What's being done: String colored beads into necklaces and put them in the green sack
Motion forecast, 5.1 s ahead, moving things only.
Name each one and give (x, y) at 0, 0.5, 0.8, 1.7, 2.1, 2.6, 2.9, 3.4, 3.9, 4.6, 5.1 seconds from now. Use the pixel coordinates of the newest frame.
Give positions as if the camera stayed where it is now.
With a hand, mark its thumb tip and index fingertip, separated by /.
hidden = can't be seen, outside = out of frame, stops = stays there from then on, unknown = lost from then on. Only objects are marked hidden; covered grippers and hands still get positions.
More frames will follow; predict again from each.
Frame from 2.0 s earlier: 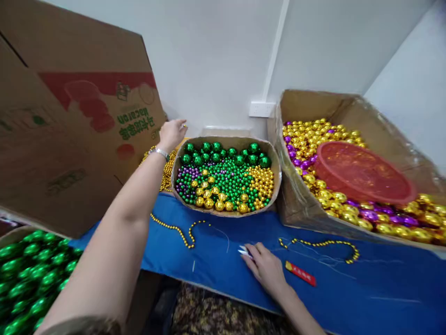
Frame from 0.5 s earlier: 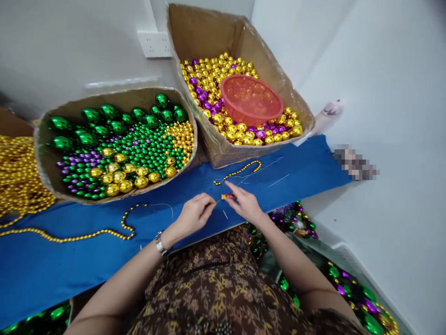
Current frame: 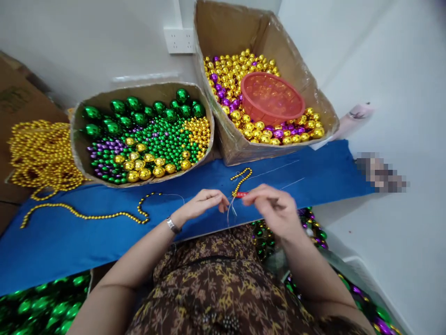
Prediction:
pink thread snips: (254, 186) (268, 176) (231, 202) (213, 202) (276, 225) (251, 205) (269, 195) (270, 200) stops
short gold bead strand with thread: (242, 180) (236, 182) (236, 182) (237, 181) (235, 182) (234, 181) (233, 181) (238, 184) stops
long beading needle: (293, 182) (293, 182) (293, 182) (293, 182) (293, 182) (293, 182) (293, 182) (265, 186) (221, 191) (219, 194) (217, 196)
left hand: (224, 197)/(228, 207) (210, 193)/(210, 198) (213, 194)/(212, 198) (209, 192)/(209, 195) (206, 189)/(205, 192) (207, 189)/(206, 190) (210, 187)/(209, 189) (210, 189)/(212, 190) (210, 193)/(211, 192) stops
right hand: (254, 196)/(241, 200) (260, 180)/(264, 165) (226, 206)/(225, 198) (208, 205)/(211, 193) (267, 231)/(264, 225) (246, 208)/(242, 199) (264, 195)/(264, 187) (275, 181)/(271, 178) (224, 196)/(218, 194) (221, 197)/(216, 196) (218, 199)/(212, 197)

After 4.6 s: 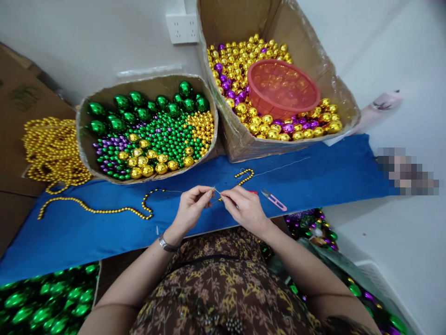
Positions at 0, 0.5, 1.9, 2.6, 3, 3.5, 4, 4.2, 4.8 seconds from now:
short gold bead strand with thread: (245, 180) (245, 179) (235, 188) (246, 172) (242, 182) stops
long beading needle: (221, 194) (218, 196) hidden (244, 194) (233, 191) (224, 192) stops
left hand: (213, 193)/(214, 191) (214, 191)/(214, 190) (223, 200)/(222, 200) (231, 194)/(234, 195) (216, 190)/(214, 191) (214, 193)/(212, 196) stops
right hand: (223, 197)/(218, 195) (220, 199)/(214, 196) (241, 173)/(234, 172) (248, 186)/(233, 179) (236, 195)/(230, 188) (232, 196)/(223, 191) stops

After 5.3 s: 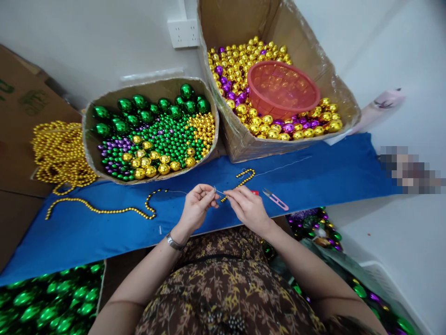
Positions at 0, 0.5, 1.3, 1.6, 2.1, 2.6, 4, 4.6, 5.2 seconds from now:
short gold bead strand with thread: (246, 180) (246, 180) (246, 181) (245, 180) (251, 181) (258, 176) (260, 165) stops
long beading needle: (223, 193) (221, 193) (217, 193) (219, 195) (300, 95) (367, 78) (207, 168) (215, 169) (215, 169)
small green bead: hidden hidden hidden hidden hidden hidden (179, 148) (206, 161) (216, 172)
left hand: (216, 191)/(212, 190) (217, 189)/(214, 190) (216, 189)/(213, 193) (207, 185)/(207, 190) (218, 179)/(219, 185) (222, 199)/(223, 202) (177, 146)/(182, 146) (190, 147)/(192, 144) (192, 155)/(192, 149)
right hand: (230, 197)/(221, 193) (231, 197)/(223, 192) (226, 197)/(221, 195) (227, 200)/(217, 190) (318, 66)/(278, 63) (275, 84)/(259, 81) (216, 177)/(211, 174) (219, 175)/(215, 174) (221, 176)/(218, 176)

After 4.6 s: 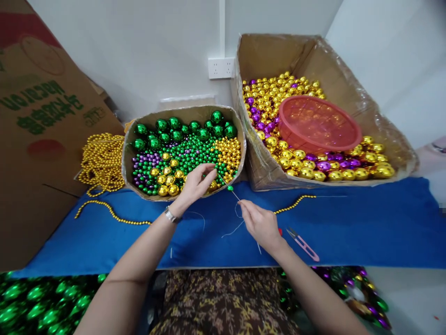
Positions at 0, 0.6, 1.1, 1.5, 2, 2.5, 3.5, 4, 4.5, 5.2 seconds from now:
short gold bead strand with thread: (293, 206) (293, 206) (305, 205) (284, 226) (294, 211) (289, 213) (285, 214) (283, 215) (284, 214) (288, 214)
long beading needle: (238, 198) (237, 198) (262, 187) (280, 178) (261, 195) (241, 208) (237, 216) (236, 218) (240, 214) (239, 209)
small green bead: (230, 188) (239, 201) (267, 194) (287, 189) (267, 206) (248, 216) (242, 221) (242, 222) (245, 219) (245, 215)
medium gold bead: (213, 185) (214, 175) (234, 195) hidden hidden hidden hidden hidden hidden hidden
medium gold bead: hidden hidden hidden hidden (217, 183) (215, 183) (220, 206) (220, 208) (235, 209) (235, 206)
left hand: (217, 173)/(218, 169) (214, 178)/(215, 171) (233, 202)/(238, 190) (316, 319)/(338, 298) (219, 186)/(221, 180) (210, 176)/(218, 172) (222, 206)/(223, 197) (223, 213)/(225, 199) (209, 175)/(212, 171) (212, 183)/(214, 178)
right hand: (243, 206)/(238, 203) (244, 207)/(240, 205) (270, 203)/(262, 199) (295, 197)/(283, 191) (272, 216)/(264, 211) (255, 224)/(246, 218) (249, 228)/(241, 225) (250, 229)/(242, 223) (250, 225)/(242, 221) (250, 224)/(243, 219)

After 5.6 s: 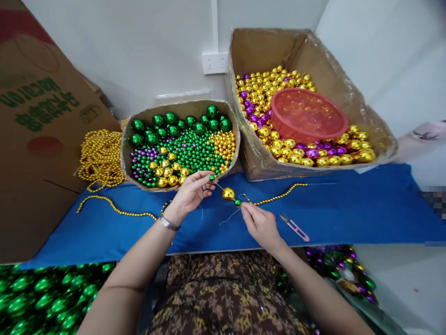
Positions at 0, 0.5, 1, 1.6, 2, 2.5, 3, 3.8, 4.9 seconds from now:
long beading needle: (233, 198) (233, 197) (233, 197) (232, 197) (231, 194) (228, 189) (228, 191) (235, 195) (235, 184)
small green bead: (238, 202) (238, 202) (239, 202) (236, 203) (235, 198) (232, 193) (233, 195) (239, 207) hidden
medium gold bead: (228, 194) (229, 193) (230, 194) (228, 195) (227, 190) (223, 185) (224, 186) (234, 204) (240, 204)
small purple bead: hidden hidden hidden hidden hidden (205, 166) (207, 170) (230, 201) hidden
left hand: (211, 177)/(212, 174) (210, 176)/(210, 172) (210, 180)/(212, 174) (166, 147)/(169, 145) (187, 146)/(191, 143) (204, 164)/(207, 162) (207, 168)/(207, 166) (225, 187)/(225, 189) (205, 129)/(206, 124)
right hand: (243, 209)/(237, 206) (244, 208)/(238, 206) (244, 208)/(238, 205) (242, 208)/(237, 205) (240, 204)/(235, 201) (237, 199)/(232, 196) (238, 201)/(232, 198) (243, 201)/(237, 197) (240, 193)/(234, 190)

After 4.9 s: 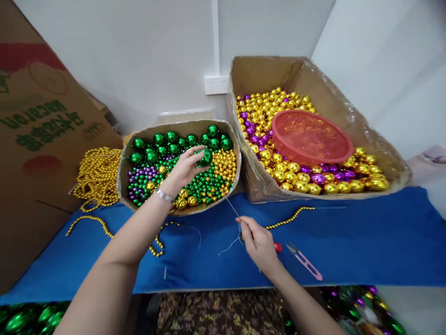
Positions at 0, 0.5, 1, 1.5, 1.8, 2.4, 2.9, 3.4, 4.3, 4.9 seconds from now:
short gold bead strand with thread: (286, 221) (287, 226) (287, 226) (287, 225) (286, 226) (279, 229) (281, 228) (283, 227) (282, 226) (280, 230)
long beading needle: (236, 212) (233, 216) (229, 216) (228, 219) (228, 224) (228, 232) (227, 221) (228, 213) (233, 230) hidden
medium gold bead: (242, 237) (245, 242) (247, 242) (249, 242) (244, 243) (236, 245) (241, 246) (243, 245) hidden hidden
small purple bead: hidden hidden (251, 245) (245, 248) (242, 249) (236, 253) (241, 255) (247, 255) hidden hidden
large green bead: (206, 156) (199, 206) (197, 212) (195, 214) (202, 219) (213, 222) (231, 224) (235, 221) (224, 223) hidden
small gold bead: hidden hidden hidden hidden hidden hidden hidden (212, 195) (212, 218) hidden
left hand: (204, 153)/(206, 147) (205, 218)/(206, 195) (199, 224)/(202, 198) (197, 226)/(204, 201) (202, 234)/(207, 201) (215, 230)/(215, 209) (210, 193)/(213, 190) (210, 193)/(212, 190) (215, 219)/(211, 212) (212, 226)/(215, 226)
right hand: (242, 224)/(235, 219) (247, 231)/(240, 224) (250, 232)/(244, 225) (252, 232)/(247, 228) (248, 234)/(242, 229) (238, 241)/(232, 241) (243, 237)/(239, 240) (247, 237)/(241, 236) (237, 236)/(234, 233) (221, 233)/(214, 226)

